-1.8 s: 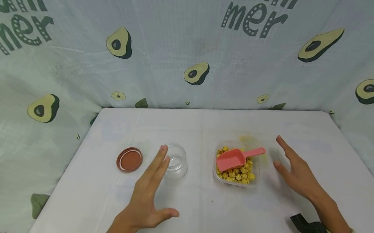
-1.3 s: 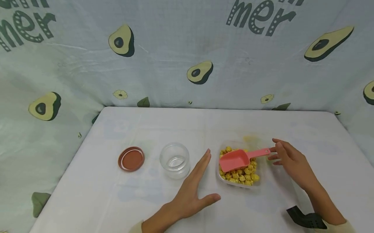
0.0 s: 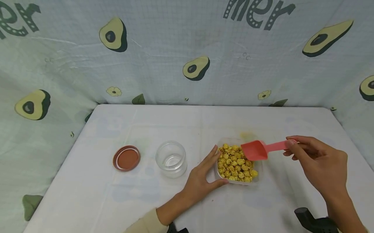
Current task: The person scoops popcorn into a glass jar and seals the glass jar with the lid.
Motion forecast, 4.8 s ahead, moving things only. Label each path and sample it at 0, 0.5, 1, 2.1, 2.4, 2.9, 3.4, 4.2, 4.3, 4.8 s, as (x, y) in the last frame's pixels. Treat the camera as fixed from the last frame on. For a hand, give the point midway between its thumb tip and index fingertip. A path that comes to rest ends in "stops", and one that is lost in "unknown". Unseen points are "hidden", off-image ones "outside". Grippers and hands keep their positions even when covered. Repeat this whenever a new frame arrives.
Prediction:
pink plastic scoop: (262, 150) (261, 152) (259, 153) (248, 158) (245, 160) (247, 159) (246, 159) (244, 159) (243, 161) (247, 158)
right hand: (284, 140) (278, 144) (276, 144) (263, 147) (258, 149) (265, 149) (264, 150) (261, 151) (260, 151) (265, 150)

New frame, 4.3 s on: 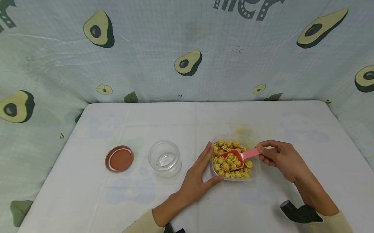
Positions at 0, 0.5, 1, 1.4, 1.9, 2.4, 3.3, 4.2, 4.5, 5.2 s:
pink plastic scoop: (238, 157) (242, 155) (248, 151) (252, 148) (253, 142) (234, 139) (193, 135) (184, 135) (183, 135) (187, 136)
right hand: (255, 147) (260, 146) (266, 144) (273, 143) (277, 137) (256, 131) (216, 123) (202, 117) (201, 116) (207, 121)

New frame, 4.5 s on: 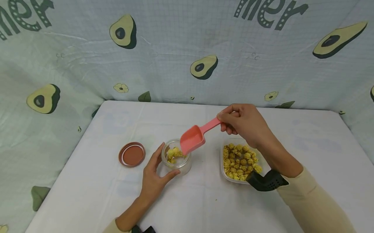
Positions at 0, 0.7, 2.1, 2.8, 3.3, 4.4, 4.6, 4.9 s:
pink plastic scoop: (198, 135) (201, 137) (263, 143) (262, 144) (262, 146) (255, 162) (252, 162) (250, 163)
left hand: (170, 158) (169, 158) (190, 167) (228, 163) (227, 164) unknown
right hand: (216, 119) (221, 124) (287, 136) (278, 144) (276, 141) (269, 149) (266, 153) (263, 153)

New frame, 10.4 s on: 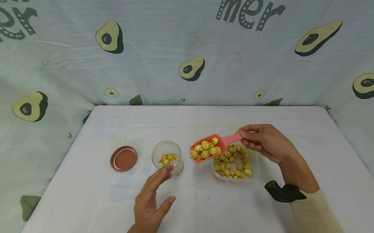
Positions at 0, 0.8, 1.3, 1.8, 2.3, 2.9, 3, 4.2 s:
pink plastic scoop: (217, 144) (194, 137) (191, 135) (188, 136) (190, 134) (208, 136) (213, 138) (250, 159)
left hand: (170, 181) (158, 160) (158, 160) (158, 159) (157, 160) (157, 161) (157, 161) (211, 165)
right hand: (237, 134) (215, 125) (209, 122) (203, 120) (206, 118) (231, 125) (235, 127) (267, 158)

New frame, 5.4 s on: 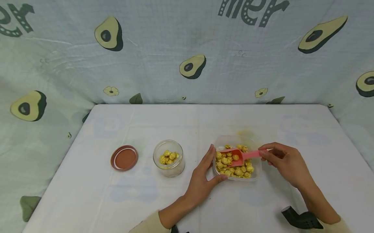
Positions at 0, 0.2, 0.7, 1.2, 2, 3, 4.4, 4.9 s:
pink plastic scoop: (240, 157) (240, 158) (245, 163) (245, 164) (240, 164) (242, 162) (249, 159) (250, 156)
right hand: (257, 151) (258, 153) (264, 157) (263, 159) (258, 162) (262, 156) (268, 156) (270, 152)

